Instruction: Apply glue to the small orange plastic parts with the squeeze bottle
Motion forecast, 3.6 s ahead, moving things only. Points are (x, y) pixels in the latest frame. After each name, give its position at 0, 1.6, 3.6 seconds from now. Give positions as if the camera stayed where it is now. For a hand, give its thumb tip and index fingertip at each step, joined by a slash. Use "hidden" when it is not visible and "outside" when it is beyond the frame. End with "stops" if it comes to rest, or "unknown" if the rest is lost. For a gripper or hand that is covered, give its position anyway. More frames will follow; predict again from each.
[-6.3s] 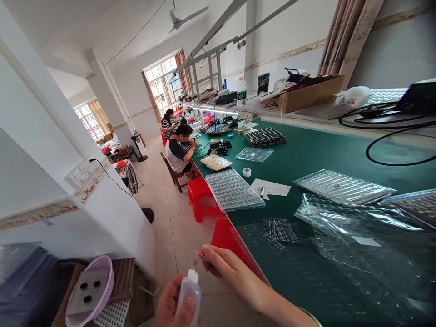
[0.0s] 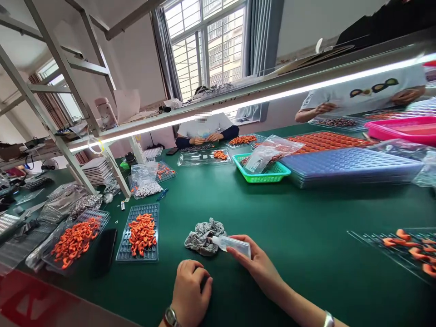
translucent glue squeeze bottle: (234, 246) (232, 245) (255, 241)
clear tray of orange parts: (140, 233) (140, 233) (175, 260)
left hand: (208, 281)/(213, 283) (219, 300)/(219, 287) (135, 298)/(141, 297)
right hand: (228, 247)/(230, 244) (224, 242)/(227, 240) (255, 243)/(249, 236)

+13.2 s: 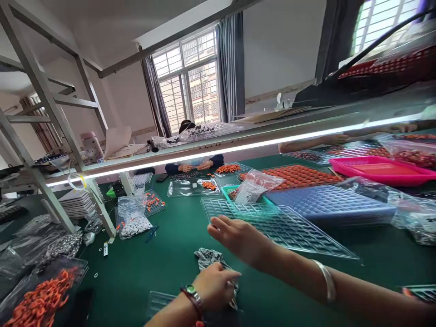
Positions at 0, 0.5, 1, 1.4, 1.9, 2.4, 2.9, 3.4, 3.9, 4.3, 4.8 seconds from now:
crumpled grey rag: (213, 264) (163, 237) stops
empty clear grid tray: (279, 227) (247, 261) (264, 256) stops
stack of bluish plastic trays: (330, 204) (330, 204) (329, 198) (335, 212) (351, 214) (346, 214) (341, 215) stops
left hand: (226, 287)/(234, 281) (163, 239)/(167, 239) unknown
right hand: (220, 232)/(212, 237) (228, 238)/(229, 234) (301, 215)/(304, 209) (353, 241)/(355, 238) (302, 233)/(302, 229) (299, 230)/(302, 230) (298, 230)/(299, 230) (298, 230)/(299, 230) (294, 229)/(295, 227) stops

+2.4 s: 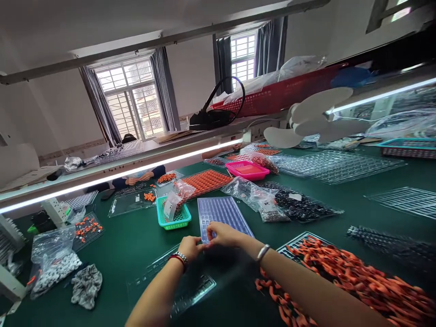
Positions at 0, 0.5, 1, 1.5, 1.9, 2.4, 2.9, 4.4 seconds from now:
stack of bluish plastic trays: (223, 223) (222, 223) (221, 222) (221, 222) (222, 223) (222, 223) (222, 224) (226, 234)
left hand: (210, 246)/(204, 248) (207, 244)/(204, 245) (206, 241)/(208, 246) (202, 242)/(204, 246) (203, 241)/(204, 245) (203, 239)/(206, 243) (203, 237)/(207, 242) (209, 236)/(212, 246)
right hand: (205, 240)/(207, 239) (205, 240)/(206, 239) (205, 240)/(206, 239) (203, 239)/(204, 236) (202, 244)/(204, 241) (202, 242)/(204, 239) (204, 244)/(204, 240) (207, 206)/(209, 204)

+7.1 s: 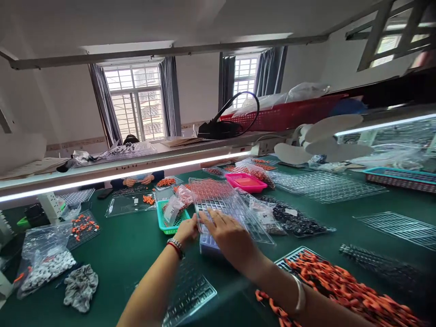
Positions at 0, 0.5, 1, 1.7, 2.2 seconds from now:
empty clear grid tray: (228, 209) (160, 262) (155, 280) (166, 287) (163, 290)
left hand: (201, 213)/(204, 219) (126, 259)/(134, 249) (107, 296)/(111, 286) (132, 293)/(130, 290) (134, 293)/(131, 277)
right hand: (211, 224)/(198, 214) (173, 223)/(172, 200) (179, 253)/(180, 250) (192, 268)/(194, 261) (186, 273)/(188, 266)

